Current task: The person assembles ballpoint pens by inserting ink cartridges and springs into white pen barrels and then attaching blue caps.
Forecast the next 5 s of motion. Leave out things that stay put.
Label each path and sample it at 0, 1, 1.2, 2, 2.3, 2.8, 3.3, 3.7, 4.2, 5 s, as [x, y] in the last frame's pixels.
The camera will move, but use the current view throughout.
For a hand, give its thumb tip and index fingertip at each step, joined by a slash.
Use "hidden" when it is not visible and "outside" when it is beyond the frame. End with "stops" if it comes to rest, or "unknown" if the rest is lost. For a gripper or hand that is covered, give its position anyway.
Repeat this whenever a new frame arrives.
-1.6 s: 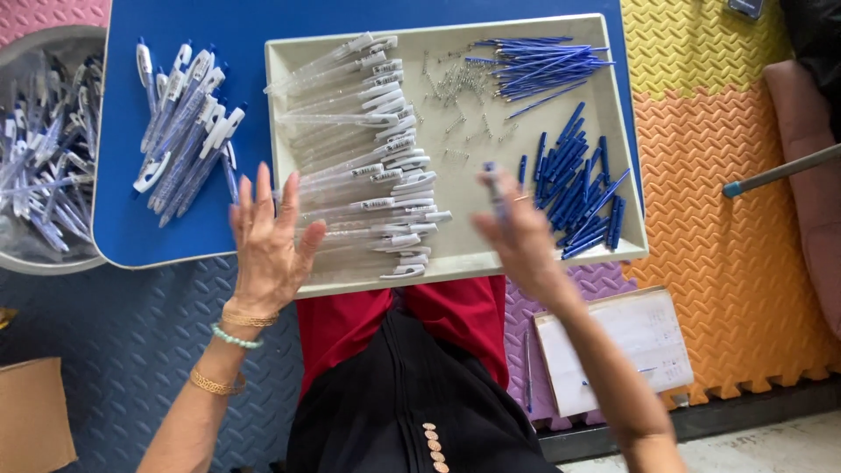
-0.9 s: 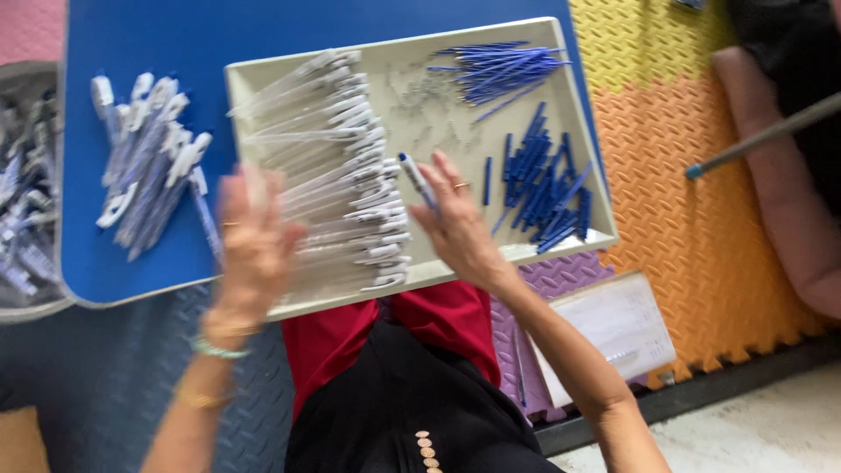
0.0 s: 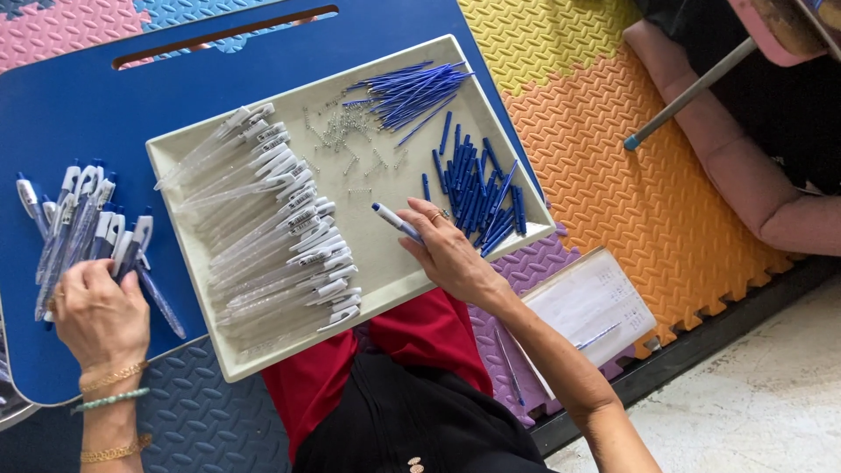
blue and white ballpoint pen: [401, 225] [401, 229] [402, 230] [471, 235] [437, 249] [441, 250] [438, 256] [419, 310] [415, 294] [393, 374]
clear pen with white clip: [118, 260] [180, 298] [253, 300] [350, 282] [354, 284] [354, 285] [343, 290] [336, 295] [320, 303] [309, 314]
left hand: [131, 274]/[108, 267] [182, 293]/[185, 267] [244, 290]/[258, 260] [343, 263]/[354, 237] [343, 263]/[362, 248] [348, 270]/[366, 256] [337, 282]/[352, 262] [331, 289]/[340, 268] [310, 292]/[329, 279] [296, 303]/[307, 287]
right hand: [403, 242]/[396, 212] [404, 245]/[396, 219] [408, 246]/[401, 221] [399, 249]/[414, 241] [369, 263]/[382, 257] [371, 266]/[384, 257] [362, 276]/[375, 269] [348, 297]/[362, 296] [343, 300]/[355, 291] [332, 336]/[334, 328]

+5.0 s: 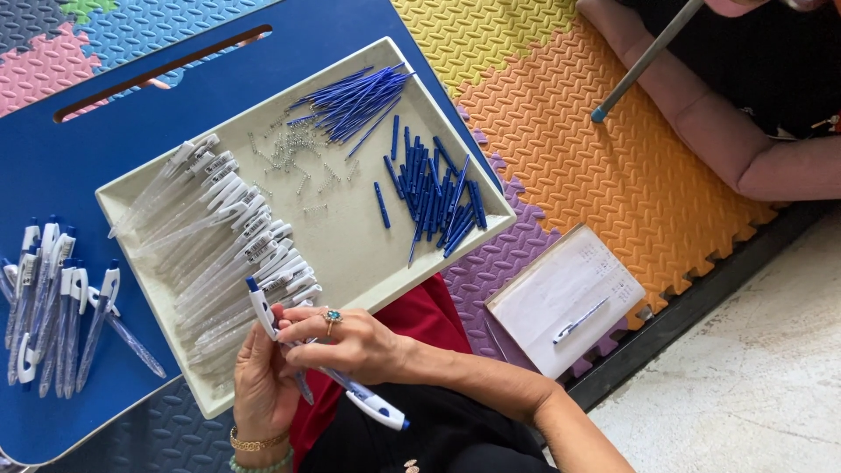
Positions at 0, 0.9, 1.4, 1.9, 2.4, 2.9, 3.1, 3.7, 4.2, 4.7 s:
blue and white ballpoint pen: [357, 392] [386, 210] [376, 267] [378, 283] [353, 242] [301, 200] [334, 152] [437, 128] [333, 143] [400, 60]
clear pen with white clip: [279, 339] [294, 323] [298, 319] [302, 319] [303, 338] [309, 353] [314, 362] [309, 359] [292, 349] [277, 261]
blue pen plunger cap: hidden hidden hidden hidden hidden [310, 276] [323, 233] [429, 161] hidden hidden
thin blue ink cartridge: hidden hidden hidden hidden hidden hidden [319, 281] [307, 268] [324, 235] [372, 128]
left hand: [263, 330]/[273, 312] [276, 306]/[299, 282] [283, 305]/[296, 283] [291, 307]/[296, 286] [292, 320]/[307, 293] [308, 324]/[312, 282] [311, 335]/[318, 291] [305, 320]/[312, 282] [298, 299]/[312, 272] [299, 213]/[311, 213]
right hand: [291, 363]/[290, 354] [351, 236]/[335, 263] [297, 302]/[309, 289] [290, 310]/[302, 303] [304, 269]/[286, 265] [304, 243]/[308, 257] [323, 185]/[325, 194] [429, 152]/[426, 138] [326, 175]/[329, 192] [383, 79]/[389, 95]

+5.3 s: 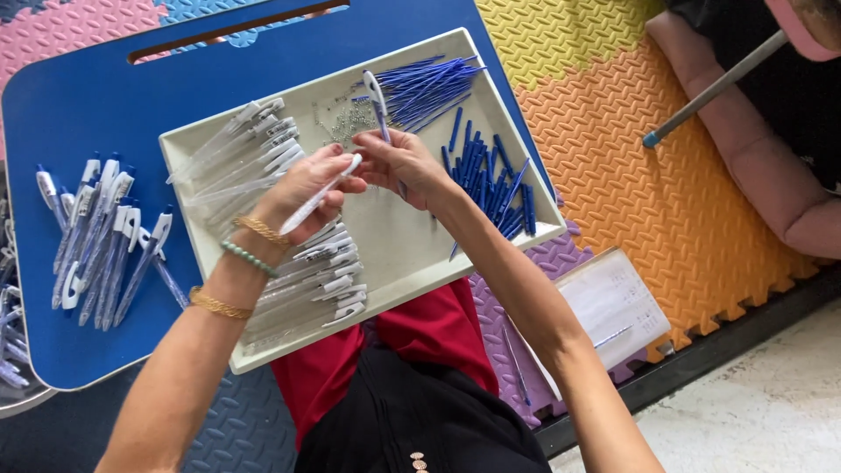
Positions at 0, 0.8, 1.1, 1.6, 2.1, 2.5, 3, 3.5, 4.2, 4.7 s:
blue and white ballpoint pen: [382, 125] [453, 93] [416, 151] [412, 133] [453, 170] [351, 231] [349, 233] [356, 235] [356, 188] [366, 138]
clear pen with white clip: [318, 197] [289, 270] hidden hidden hidden hidden hidden hidden hidden hidden
clear pen with white clip: [166, 273] [166, 273] [166, 273] [177, 280] [182, 277] [243, 273] [279, 283] [290, 287] [305, 297] [318, 336]
blue pen plunger cap: hidden hidden hidden hidden hidden hidden hidden hidden [304, 229] [349, 209]
left hand: [354, 157]/[350, 150] [326, 271]/[322, 250] [151, 240]/[131, 226] [192, 279]/[164, 264] [195, 283]/[185, 259] [254, 302]/[243, 254] [287, 298]/[278, 250] [302, 300]/[289, 245] [310, 308]/[306, 259] [324, 345]/[326, 279]
right hand: [357, 136]/[353, 135] [447, 108]/[417, 152] [397, 156]/[399, 192] [398, 126]/[386, 155] [458, 162]/[421, 189] [286, 263]/[298, 249] [283, 256]/[297, 250] [288, 259]/[301, 252] [315, 210]/[300, 199] [355, 161]/[358, 178]

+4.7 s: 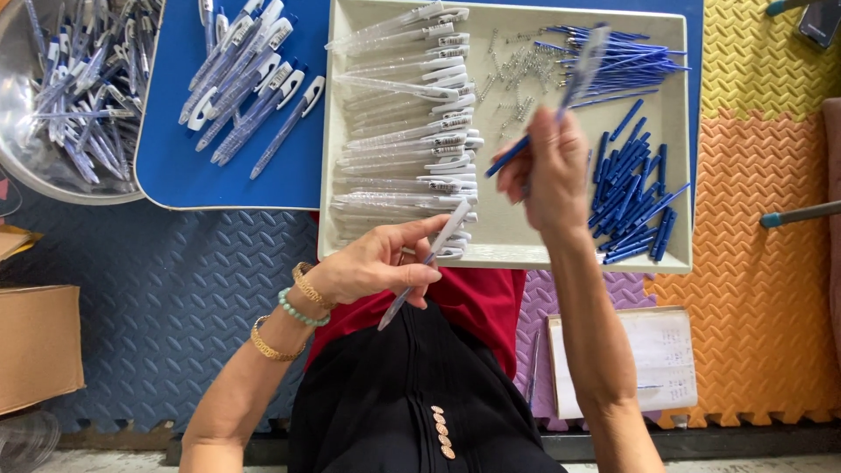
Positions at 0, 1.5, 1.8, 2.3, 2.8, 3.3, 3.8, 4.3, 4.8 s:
blue and white ballpoint pen: [574, 89] [663, 100] [676, 83] [711, 73] [676, 68] [468, 134] [441, 129] [598, 177] [545, 199]
clear pen with white clip: [423, 265] [435, 101] [470, 85] [517, 95] [396, 132] hidden hidden hidden hidden
clear pen with white clip: [260, 118] [260, 118] [260, 118] [260, 118] [260, 118] [260, 118] [262, 111] [338, 117] [432, 192]
thin blue ink cartridge: hidden [551, 121] [574, 114] [611, 96] [600, 95] hidden hidden hidden hidden
left hand: [436, 278]/[453, 214] [449, 102]/[435, 114] [472, 75]/[465, 96] [503, 105]/[510, 103] [411, 148]/[420, 112] [278, 115]/[269, 96] [277, 110]/[270, 96] [344, 134]/[349, 104] [440, 191]/[451, 160]
right hand: [548, 109]/[536, 128] [598, 124]/[592, 124] [619, 103]/[609, 116] [659, 85]/[648, 95] [644, 87]/[632, 74] [496, 149]/[472, 117] [445, 149]/[444, 118] [561, 156]/[513, 177] [461, 180]/[474, 173]

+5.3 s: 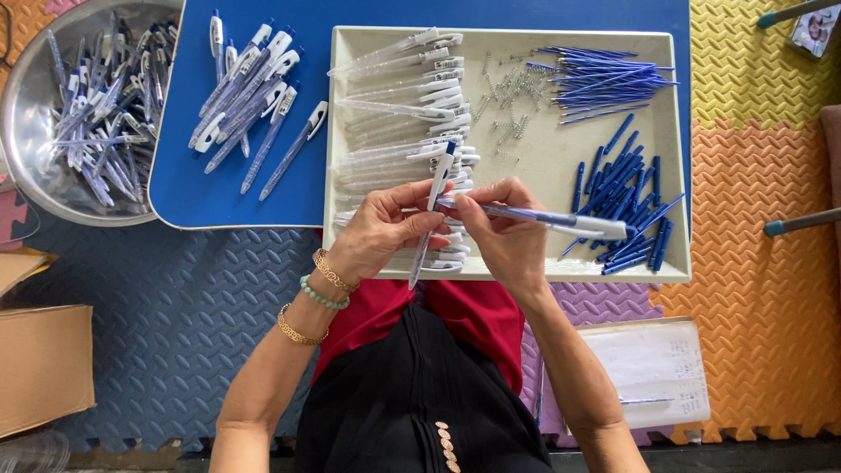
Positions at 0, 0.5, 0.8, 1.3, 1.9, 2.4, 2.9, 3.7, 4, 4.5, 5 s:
blue and white ballpoint pen: [539, 218] [503, 295] [566, 166] [576, 122] [651, 142] [553, 164] [611, 128] [639, 66] [597, 118] [637, 248] [576, 251]
clear pen with white clip: [431, 215] [452, 215] [457, 229] [479, 230] [467, 243] [475, 172] [452, 97] [412, 110] hidden hidden hidden
blue pen plunger cap: hidden hidden [479, 177] [506, 183] [639, 201] hidden hidden hidden hidden hidden hidden
thin blue ink cartridge: hidden hidden hidden hidden hidden hidden [536, 151] [600, 115] stops
left hand: [444, 217]/[450, 181] [451, 217]/[455, 180] [447, 231]/[461, 194] [455, 237]/[477, 192] [471, 229]/[491, 198] [499, 188]/[499, 187] [479, 127]/[465, 122] [452, 139]/[447, 109] [415, 120]/[417, 99] [267, 154]/[245, 127] [285, 166]/[276, 152]
right hand: [453, 202]/[461, 196] [451, 226]/[454, 226] [516, 174]/[498, 150] [536, 148]/[514, 156] [633, 164]/[644, 185] [534, 176]/[505, 172] [567, 164]/[556, 162] [632, 94]/[624, 88] [618, 134]/[614, 120] [653, 264]/[647, 258] [608, 257]/[587, 244]

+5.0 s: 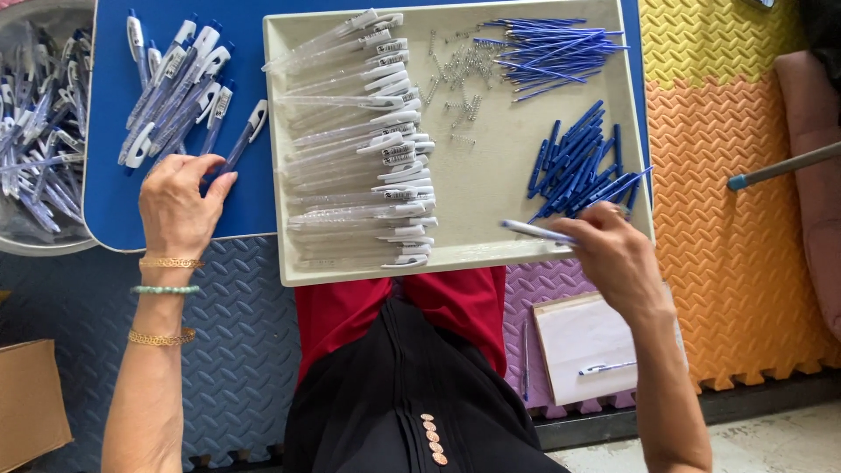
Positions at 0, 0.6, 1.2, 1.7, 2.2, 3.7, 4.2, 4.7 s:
blue and white ballpoint pen: [541, 233] [483, 239] [475, 233] [648, 51] [715, 86] [577, 184] [551, 87] [667, 124]
clear pen with white clip: [239, 150] [233, 155] [235, 147] [242, 163] [336, 192] [392, 248] [421, 270] [438, 280]
blue pen plunger cap: hidden hidden hidden hidden hidden [426, 173] [485, 172] [618, 163]
thin blue ink cartridge: hidden hidden hidden hidden hidden hidden [464, 202] [503, 197]
left hand: [232, 175]/[220, 161] [233, 175]/[228, 164] [231, 179]/[228, 167] [257, 195]/[221, 126] [351, 211]/[362, 190] [414, 249]/[419, 201] [437, 274]/[451, 212] [449, 284]/[470, 227]
right hand: [574, 235]/[552, 224] [527, 222]/[512, 222] [519, 207]/[501, 203] [634, 71]/[643, 71] [702, 71]/[655, 98] [497, 180]/[463, 201] [517, 125]/[504, 145] [636, 139]/[628, 153]

